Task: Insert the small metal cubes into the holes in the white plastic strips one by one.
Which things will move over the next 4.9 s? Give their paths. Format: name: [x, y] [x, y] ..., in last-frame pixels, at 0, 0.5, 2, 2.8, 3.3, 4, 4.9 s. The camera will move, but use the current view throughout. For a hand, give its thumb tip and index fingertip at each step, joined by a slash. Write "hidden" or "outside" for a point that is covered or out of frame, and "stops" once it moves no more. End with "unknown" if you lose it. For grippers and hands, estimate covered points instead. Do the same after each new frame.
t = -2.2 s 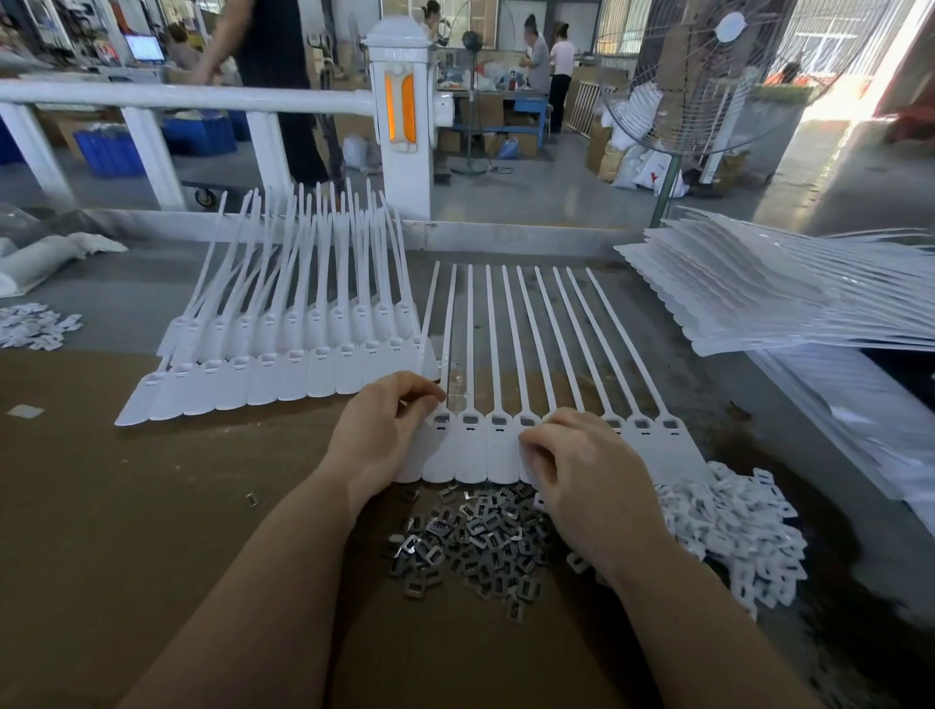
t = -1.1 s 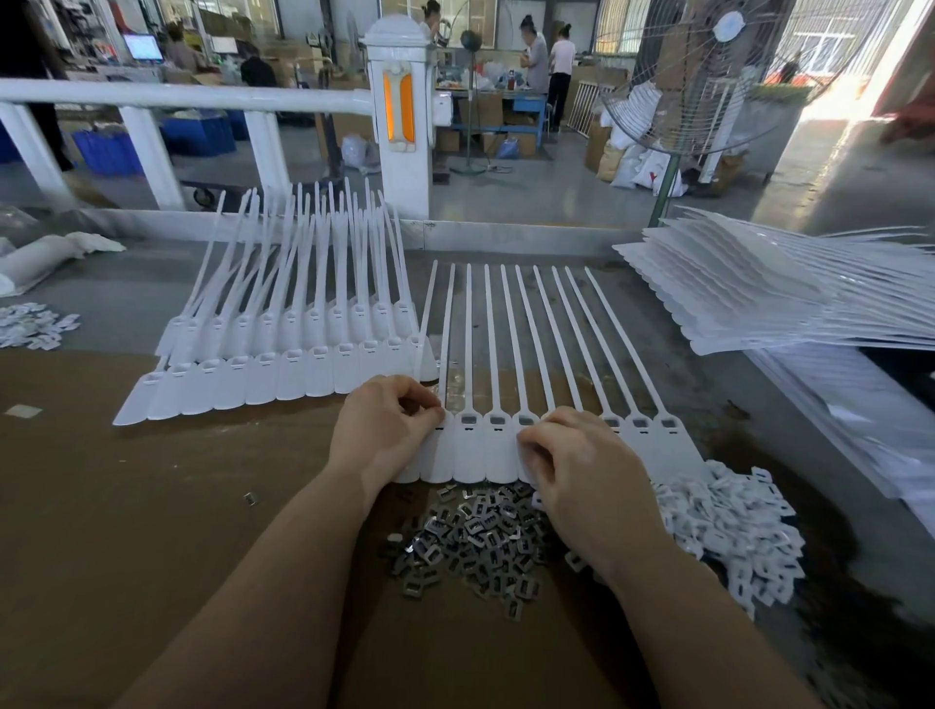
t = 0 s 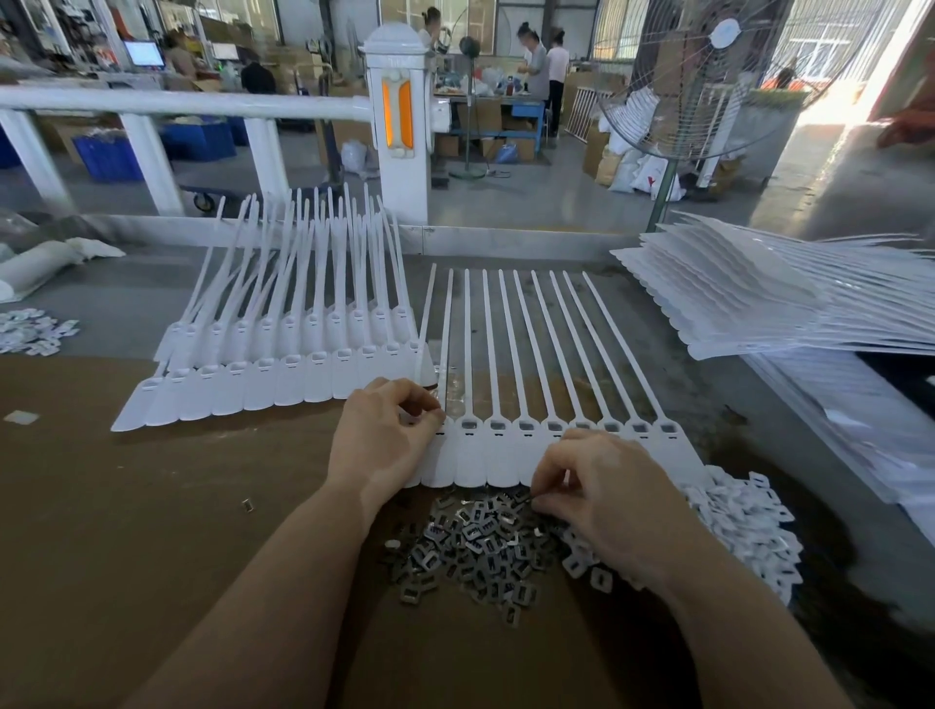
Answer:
left hand: [445, 407]/[443, 407] [517, 447]/[536, 434] [469, 407]/[473, 413] [472, 406]/[464, 403] [498, 415]/[498, 410] [576, 479]/[579, 482] [500, 406]/[505, 412]
right hand: [518, 490]/[523, 490] [514, 440]/[517, 421] [534, 443]/[523, 443] [555, 434]/[542, 430] [584, 449]/[562, 441] [570, 416]/[551, 416] [567, 451]/[553, 441]

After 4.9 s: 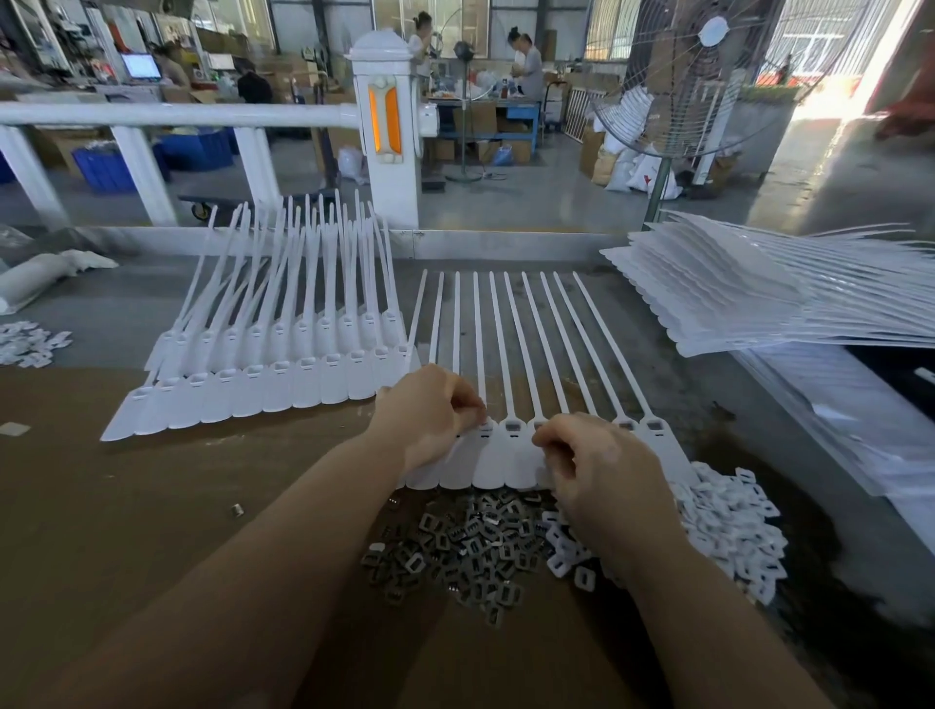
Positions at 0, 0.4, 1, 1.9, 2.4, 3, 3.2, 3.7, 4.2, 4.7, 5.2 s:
row of joined white plastic seal strips: [522, 398] [522, 398] [522, 398] [522, 398] [518, 398] [493, 399] stops
left hand: [484, 407]/[489, 413] [480, 409]/[486, 410] [471, 407]/[477, 418] [453, 440]/[482, 410] [450, 442]/[494, 406] [452, 435]/[492, 406] [500, 445]/[516, 433] [565, 487]/[584, 478] [560, 484]/[575, 473] [542, 469]/[550, 470] [496, 412]/[504, 414]
right hand: [549, 451]/[535, 442] [549, 444]/[532, 436] [543, 447]/[531, 437] [546, 448]/[532, 444] [546, 449]/[530, 440] [575, 431]/[560, 426] [574, 422]/[557, 417] [575, 420]/[555, 418] [580, 428]/[562, 427] stops

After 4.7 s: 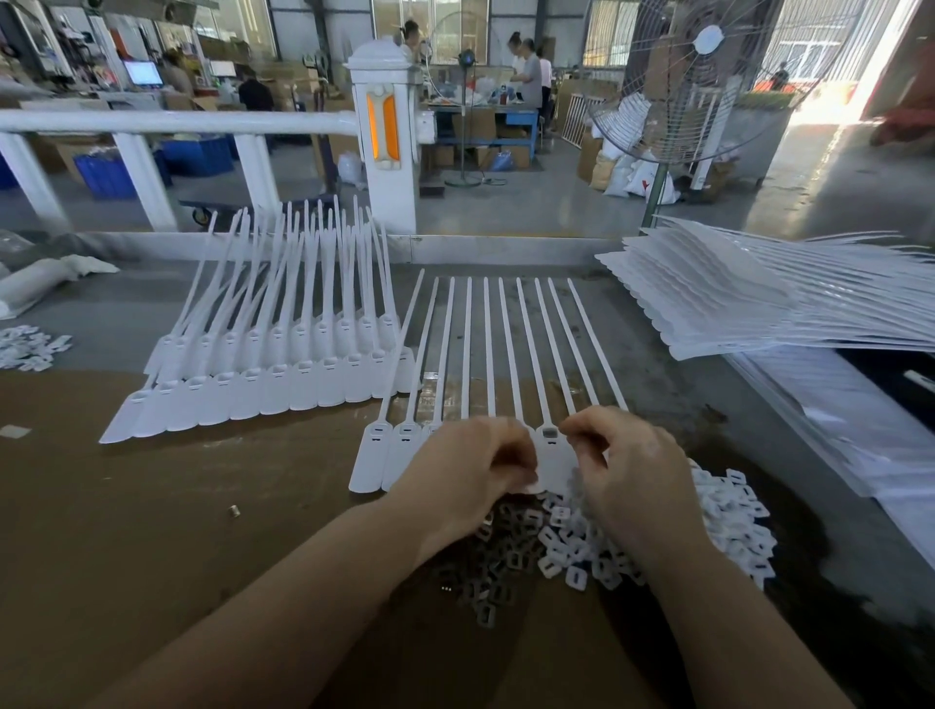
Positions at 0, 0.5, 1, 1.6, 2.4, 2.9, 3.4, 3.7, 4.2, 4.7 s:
left hand: [538, 470]/[546, 471] [494, 415]/[501, 416] [499, 430]/[497, 426] [543, 493]/[546, 491] [554, 511]/[546, 509] [523, 411]/[525, 416] [515, 410]/[516, 417] [519, 413]/[517, 419] [524, 422]/[524, 423] [526, 411]/[529, 414]

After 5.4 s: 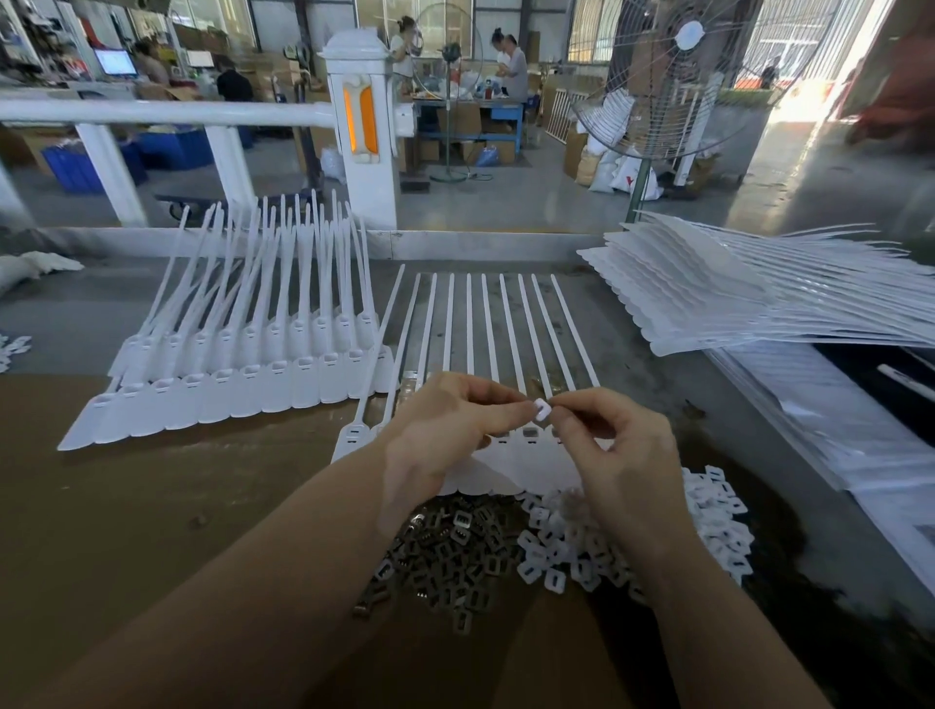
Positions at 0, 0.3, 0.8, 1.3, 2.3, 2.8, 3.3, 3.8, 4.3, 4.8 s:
left hand: [543, 407]/[538, 409] [540, 413]/[536, 415] [520, 417]/[543, 423] [542, 415]/[543, 409] [506, 423]/[507, 420] [505, 424]/[509, 426] [586, 496]/[590, 480] [553, 442]/[557, 435] [541, 416]/[536, 405] [526, 406]/[534, 407]
right hand: [552, 408]/[542, 407] [549, 404]/[540, 411] [561, 395]/[548, 405] [550, 402]/[540, 417] [543, 417]/[542, 439] [575, 399]/[570, 421] [587, 395]/[579, 410] [584, 395]/[575, 414] [551, 407]/[543, 416] [564, 401]/[560, 413]

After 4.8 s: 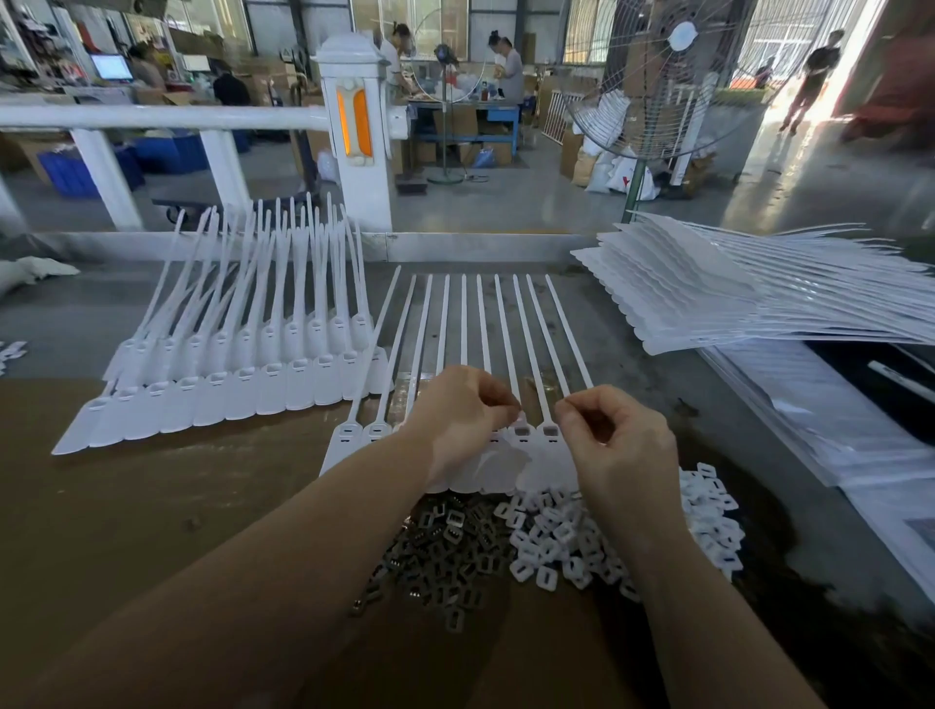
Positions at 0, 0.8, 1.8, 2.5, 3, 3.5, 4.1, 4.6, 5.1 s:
left hand: [520, 406]/[527, 407] [522, 425]/[527, 419] [567, 491]/[583, 479] [544, 411]/[547, 413] [549, 419]/[552, 422] [549, 421]/[548, 419] [554, 417]/[554, 417] [560, 408]/[554, 415] [556, 420]/[553, 422]
right hand: [556, 401]/[553, 412] [566, 401]/[560, 411] [573, 404]/[566, 412] [576, 423]/[571, 428] [581, 433]/[574, 436] [582, 435]/[576, 437] [579, 428]/[575, 431] [567, 411]/[562, 415] [574, 411]/[566, 415]

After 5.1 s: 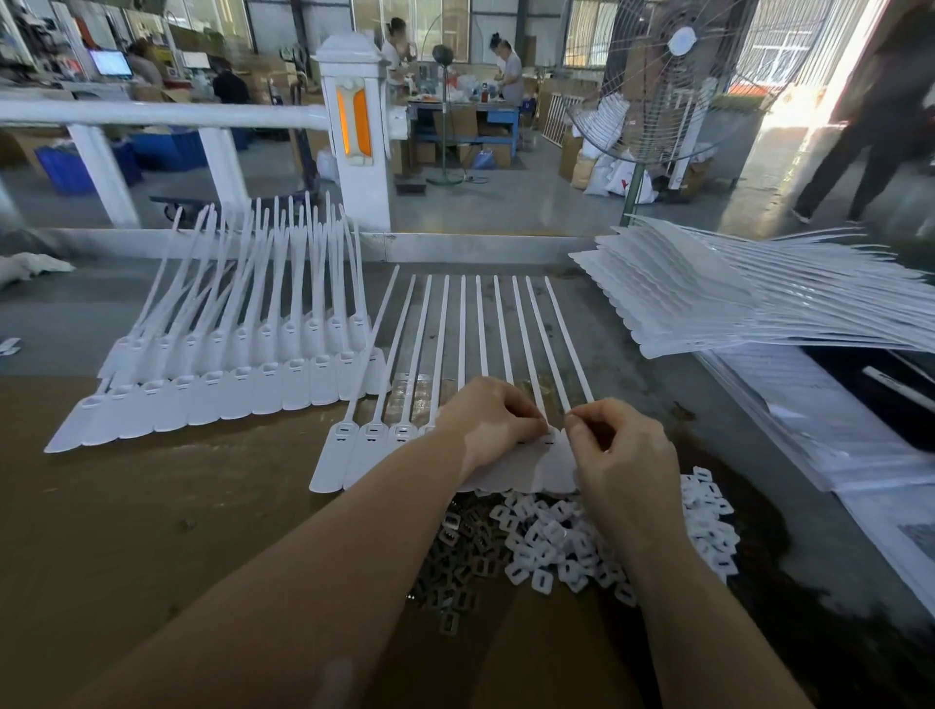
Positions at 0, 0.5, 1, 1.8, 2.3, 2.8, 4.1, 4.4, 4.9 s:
left hand: [553, 422]/[549, 424] [546, 417]/[548, 422] [550, 422]/[551, 424] [535, 422]/[548, 418] [424, 381]/[427, 394] [390, 387]/[393, 405] [435, 426]/[426, 409] [429, 424]/[421, 403] [439, 432]/[425, 403]
right hand: [571, 413]/[562, 417] [573, 418]/[568, 422] [570, 420]/[565, 425] [562, 424]/[555, 432] [540, 440]/[536, 444] [518, 467]/[506, 465] [574, 413]/[563, 415] stops

